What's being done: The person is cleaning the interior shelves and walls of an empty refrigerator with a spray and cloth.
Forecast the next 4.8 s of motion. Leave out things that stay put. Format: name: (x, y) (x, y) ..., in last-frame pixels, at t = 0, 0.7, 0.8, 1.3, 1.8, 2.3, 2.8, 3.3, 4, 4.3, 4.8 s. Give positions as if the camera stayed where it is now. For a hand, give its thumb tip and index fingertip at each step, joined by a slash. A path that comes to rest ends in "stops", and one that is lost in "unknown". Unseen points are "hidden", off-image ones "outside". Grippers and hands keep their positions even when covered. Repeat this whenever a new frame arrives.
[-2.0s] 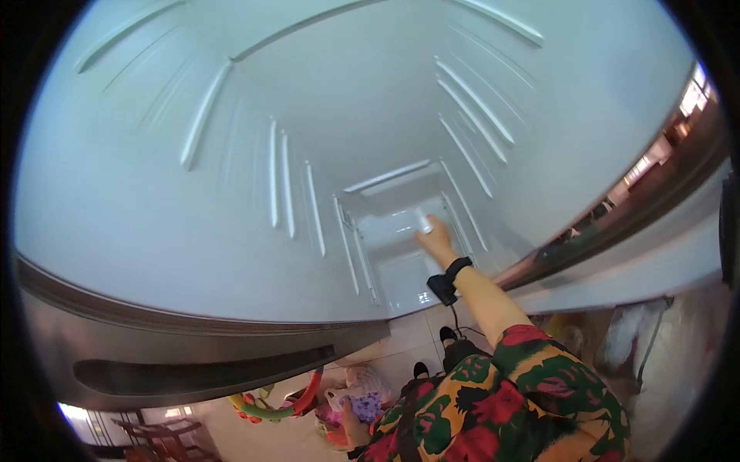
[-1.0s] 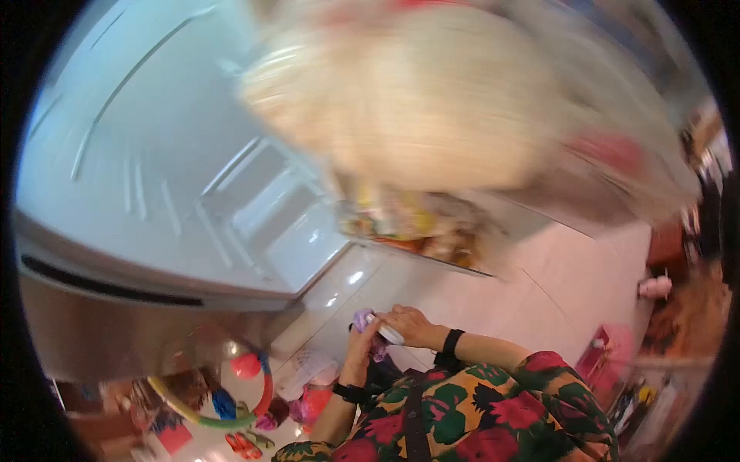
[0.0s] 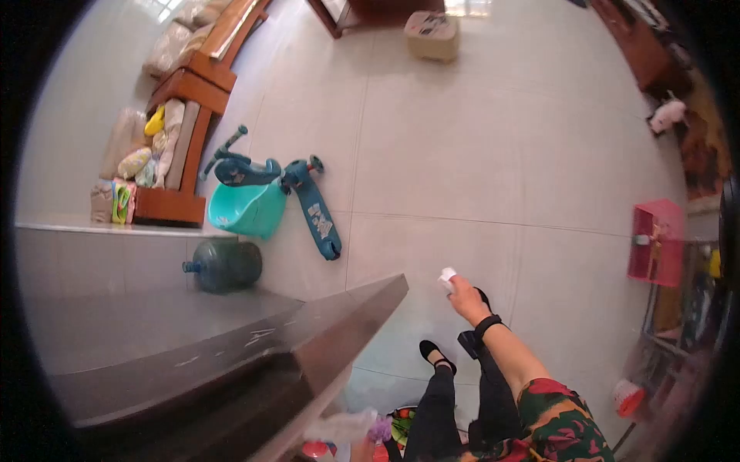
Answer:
white spray bottle: (450, 281) (465, 254) (464, 253) (464, 253) hidden hidden hidden hidden hidden hidden hidden
purple patterned cloth: (380, 430) (398, 445) (397, 444) outside (211, 460) (128, 455) (112, 451) hidden hidden (181, 450) outside
left hand: (366, 415)/(373, 411) (383, 441)/(391, 437) (379, 440)/(385, 435) outside outside outside outside outside outside outside outside
right hand: (451, 288)/(452, 277) (471, 268)/(469, 264) (463, 305)/(462, 304) outside (203, 453)/(203, 451) (128, 456)/(120, 448) unknown

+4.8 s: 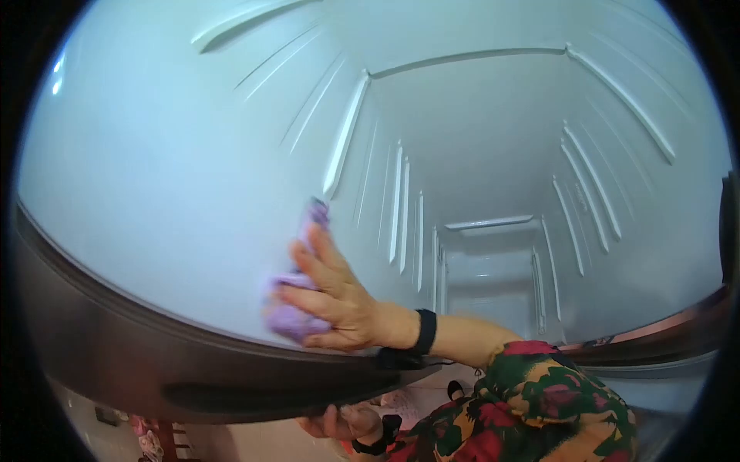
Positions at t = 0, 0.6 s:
purple patterned cloth: (298, 283) (397, 197)
left hand: (343, 408)/(328, 401) (320, 421)/(281, 416)
right hand: (304, 331)/(280, 284) (399, 186)/(403, 171)

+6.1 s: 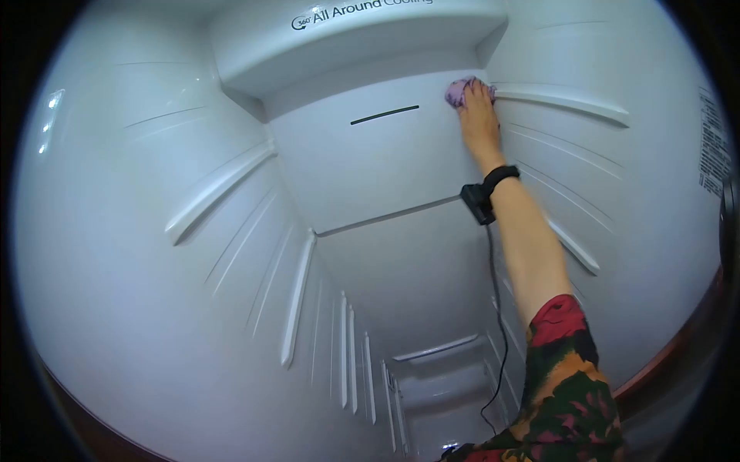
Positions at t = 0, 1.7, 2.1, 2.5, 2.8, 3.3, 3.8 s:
purple patterned cloth: hidden hidden hidden hidden (390, 317) (351, 295) (340, 293)

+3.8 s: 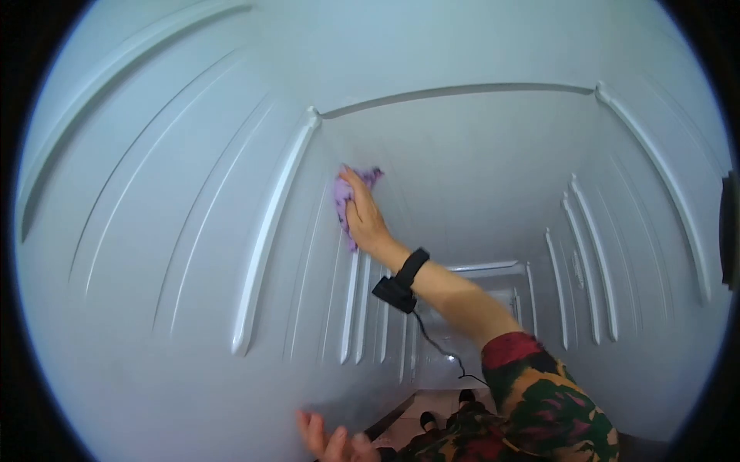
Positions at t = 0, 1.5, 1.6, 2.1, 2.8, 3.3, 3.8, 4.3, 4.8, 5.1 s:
purple patterned cloth: (353, 199) (368, 220) (370, 219) (365, 204) (393, 248) (394, 287) (380, 321) (391, 274) (404, 284) (413, 328)
left hand: (353, 439)/(336, 429) (383, 361)/(367, 342) (384, 361)/(369, 342) (382, 363)/(367, 343) (385, 363)/(373, 342) (391, 358)/(374, 340) (385, 394)/(370, 380) (391, 407)/(384, 396) (401, 408)/(397, 400) (407, 410)/(403, 404)
right hand: (353, 213)/(347, 188) (373, 200)/(373, 204) (373, 201)/(373, 205) (374, 204)/(379, 195) (394, 256)/(396, 248) (391, 315)/(392, 303) (365, 360)/(369, 345) (374, 315)/(377, 290) (405, 286)/(405, 276) (402, 351)/(407, 338)

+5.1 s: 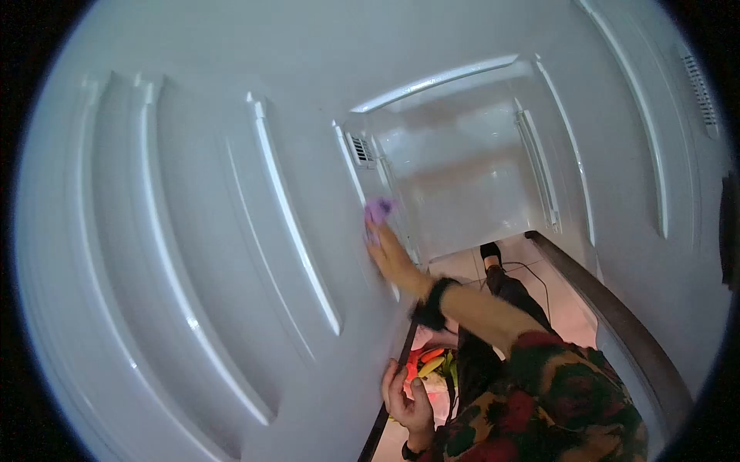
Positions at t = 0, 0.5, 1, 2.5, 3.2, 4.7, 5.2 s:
purple patterned cloth: (377, 216) (384, 227) (370, 263) outside hidden outside hidden
left hand: (416, 376)/(407, 367) (420, 369)/(413, 359) (416, 375)/(415, 372) (408, 416)/(408, 409) (397, 438)/(394, 430) outside/(388, 450) unknown
right hand: (375, 262)/(374, 236) (389, 276)/(384, 255) (367, 317)/(362, 284) outside unknown

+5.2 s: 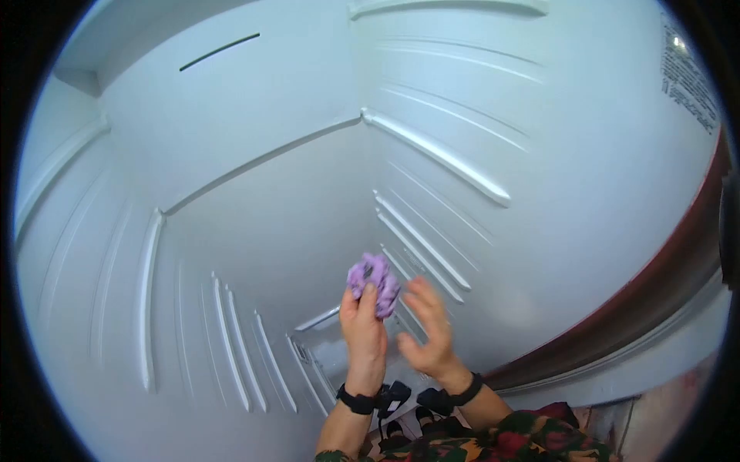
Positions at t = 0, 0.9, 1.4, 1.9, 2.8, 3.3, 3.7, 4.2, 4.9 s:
purple patterned cloth: (373, 284) (559, 283) (619, 95) hidden hidden hidden (598, 312) hidden (645, 335)
left hand: (373, 282)/(372, 266) (560, 275)/(568, 253) (613, 112)/(630, 61) unknown
right hand: (408, 330)/(406, 298) (575, 314)/(608, 291) (569, 313)/(607, 286) (562, 316)/(610, 288) (566, 316)/(612, 291) (563, 357)/(580, 341) (575, 395)/(591, 382) (588, 409)/(610, 398) (593, 429)/(621, 415)

